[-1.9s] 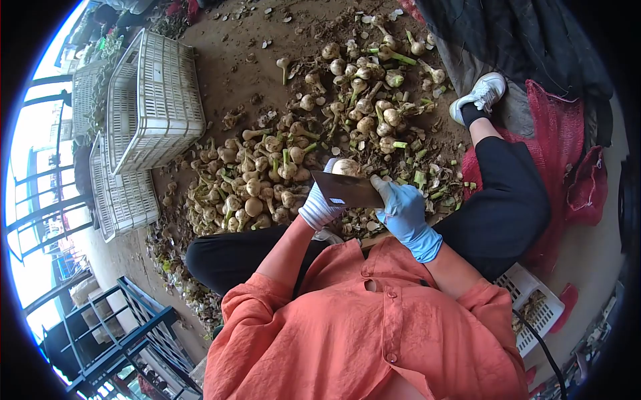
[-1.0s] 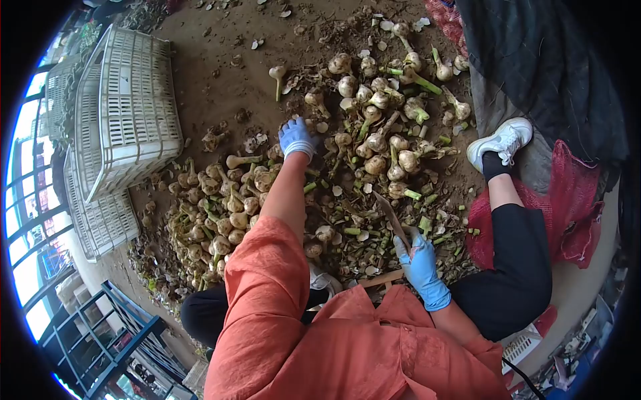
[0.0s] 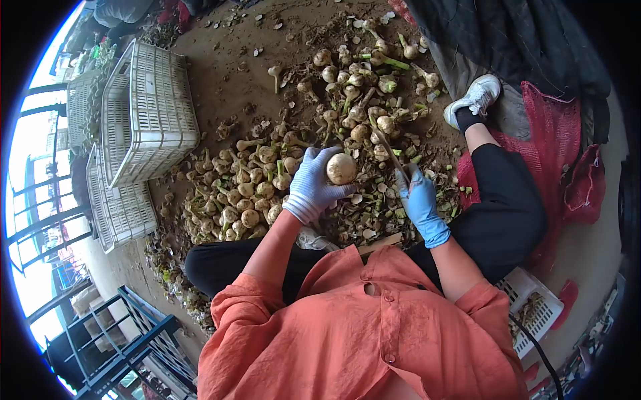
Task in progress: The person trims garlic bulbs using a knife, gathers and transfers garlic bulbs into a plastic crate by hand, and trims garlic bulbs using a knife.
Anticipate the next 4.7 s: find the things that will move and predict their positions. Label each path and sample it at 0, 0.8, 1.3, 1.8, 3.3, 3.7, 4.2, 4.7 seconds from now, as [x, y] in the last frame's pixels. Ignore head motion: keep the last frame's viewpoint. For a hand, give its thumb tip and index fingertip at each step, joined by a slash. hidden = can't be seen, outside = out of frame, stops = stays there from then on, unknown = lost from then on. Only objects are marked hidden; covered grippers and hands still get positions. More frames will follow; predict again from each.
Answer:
cleaver knife: [389, 150] [386, 157] [382, 149] [354, 174] [402, 148] [403, 140] [358, 185] [379, 153]
garlic bulb: [330, 116] [330, 116] [329, 109] [350, 159] hidden hidden hidden hidden
garlic bulb: [360, 132] [360, 132] [360, 132] [360, 132] [358, 133] [367, 130] [351, 168] [324, 170]
left hand: [357, 188]/[339, 151] [292, 150]/[283, 148] [339, 111]/[325, 110] [362, 186]/[352, 156] [360, 127]/[354, 143] [378, 143]/[361, 121] [366, 196]/[353, 167] [326, 165]/[325, 151]
right hand: [397, 175]/[404, 168] [392, 176]/[400, 177] [383, 168]/[390, 169] [382, 190]/[379, 169] [397, 175]/[409, 185] [398, 162]/[405, 166] [389, 191]/[388, 179] [387, 173]/[391, 172]

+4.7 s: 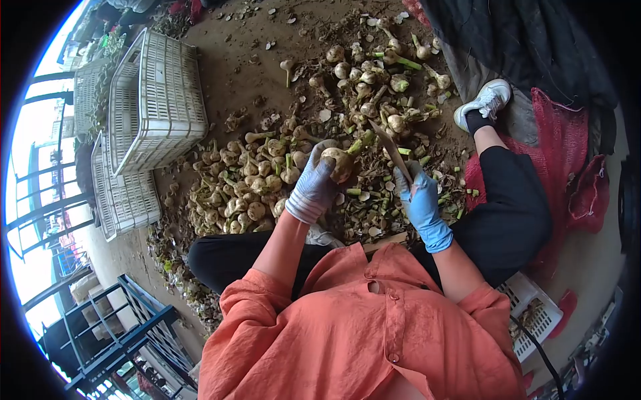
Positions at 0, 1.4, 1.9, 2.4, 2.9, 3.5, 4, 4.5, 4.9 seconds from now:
cleaver knife: [391, 150] [375, 148] [369, 166] [384, 160] [384, 164] [385, 142] [348, 187] [393, 157] [384, 156]
garlic bulb: [368, 109] [321, 132] [352, 171] [334, 167] hidden hidden hidden hidden hidden
garlic bulb: hidden hidden hidden hidden hidden [322, 116] [347, 171] [349, 185] [327, 173]
left hand: [338, 159]/[337, 146] [324, 131]/[316, 114] [373, 193]/[361, 167] [342, 160]/[335, 157] [269, 154]/[253, 152] [328, 129]/[323, 107] [363, 201]/[349, 165] [366, 202]/[348, 167] [333, 171]/[332, 159]
right hand: [398, 170]/[402, 170] [376, 164]/[382, 164] [398, 183]/[399, 175] [391, 176]/[394, 172] [390, 178]/[396, 178] [387, 164]/[393, 166] [380, 202]/[375, 182] [403, 174]/[405, 172] [388, 175]/[392, 175]

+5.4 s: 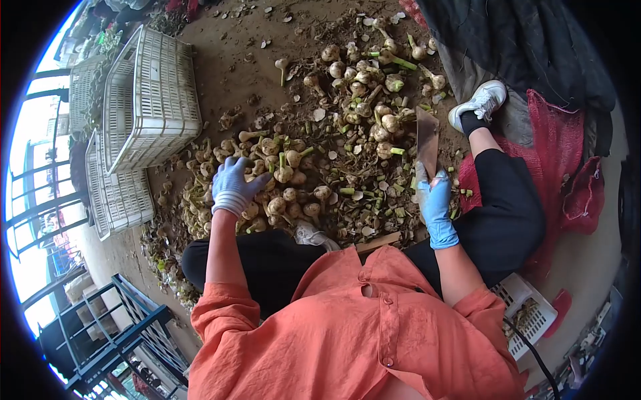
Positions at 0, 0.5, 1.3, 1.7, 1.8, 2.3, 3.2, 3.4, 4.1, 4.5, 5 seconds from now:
cleaver knife: [428, 142] [444, 141] [355, 183] [401, 164] [390, 146] [391, 158] [413, 142] [413, 139] [409, 168] [391, 158] [362, 173]
garlic bulb: [390, 122] [380, 112] [355, 160] [353, 194] [340, 180] [318, 174] hidden hidden hidden hidden hidden
garlic bulb: [381, 133] [381, 133] [381, 133] [381, 133] [381, 133] [381, 133] [362, 129] [373, 136] [356, 181] [323, 157] [333, 188]
left hand: [269, 173]/[255, 157] [381, 128]/[380, 126] [374, 195]/[359, 156] [369, 212]/[359, 174] [361, 206]/[345, 165] [324, 186]/[316, 152] [379, 152]/[365, 135] [381, 147]/[366, 133] [369, 199]/[359, 160] [339, 164]/[325, 140] [314, 164]/[336, 167]
right hand: [415, 166]/[420, 174] [424, 165]/[425, 163] [382, 202]/[382, 176] [397, 174]/[399, 170] [400, 170]/[405, 168] [395, 179]/[399, 177] [408, 163]/[412, 160] [410, 159]/[413, 157] [400, 179]/[404, 176] [394, 173]/[397, 173] [377, 187]/[381, 180]

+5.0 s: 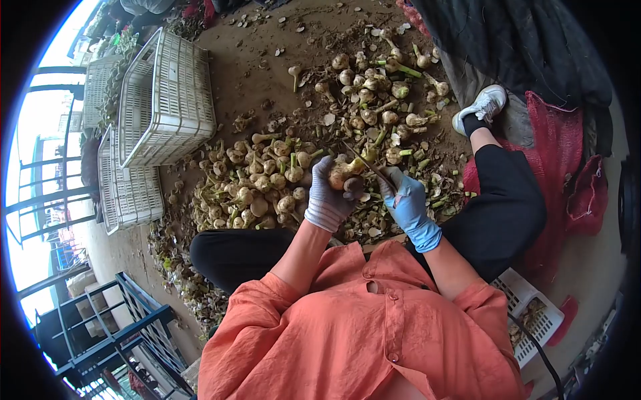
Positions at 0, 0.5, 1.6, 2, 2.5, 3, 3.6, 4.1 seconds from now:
cleaver knife: [369, 166] [437, 135] [394, 148] [361, 182] [405, 147] [412, 140] [410, 169] [391, 166]
garlic bulb: [394, 155] [394, 155] [382, 174] [359, 164] [282, 165] hidden hidden hidden
garlic bulb: [369, 116] [369, 116] [369, 116] [369, 116] [369, 116] [368, 112] [356, 155] [356, 171]
left hand: [324, 155]/[344, 158] [363, 158]/[357, 142] [389, 191]/[380, 154] [373, 187]/[360, 161] [298, 182]/[278, 162] [380, 123]/[370, 107] [368, 159]/[362, 139] [372, 186]/[355, 161]
right hand: [383, 179]/[386, 173] [430, 155]/[434, 156] [396, 174]/[402, 168] [387, 195]/[387, 175] [411, 166]/[416, 165] [409, 159]/[413, 157] [410, 175]/[415, 175] [393, 178]/[396, 171]

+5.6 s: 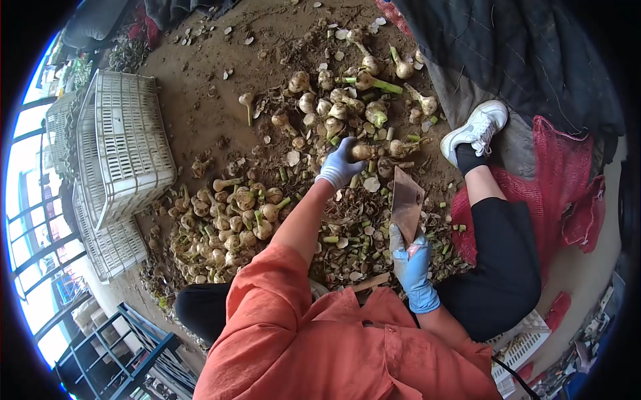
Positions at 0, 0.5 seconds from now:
cleaver knife: [407, 202] [335, 270]
garlic bulb: [361, 151] [326, 251]
left hand: [366, 165]/[355, 140] [347, 280]/[331, 238]
right hand: [394, 230]/[396, 223] [366, 282]/[363, 271]

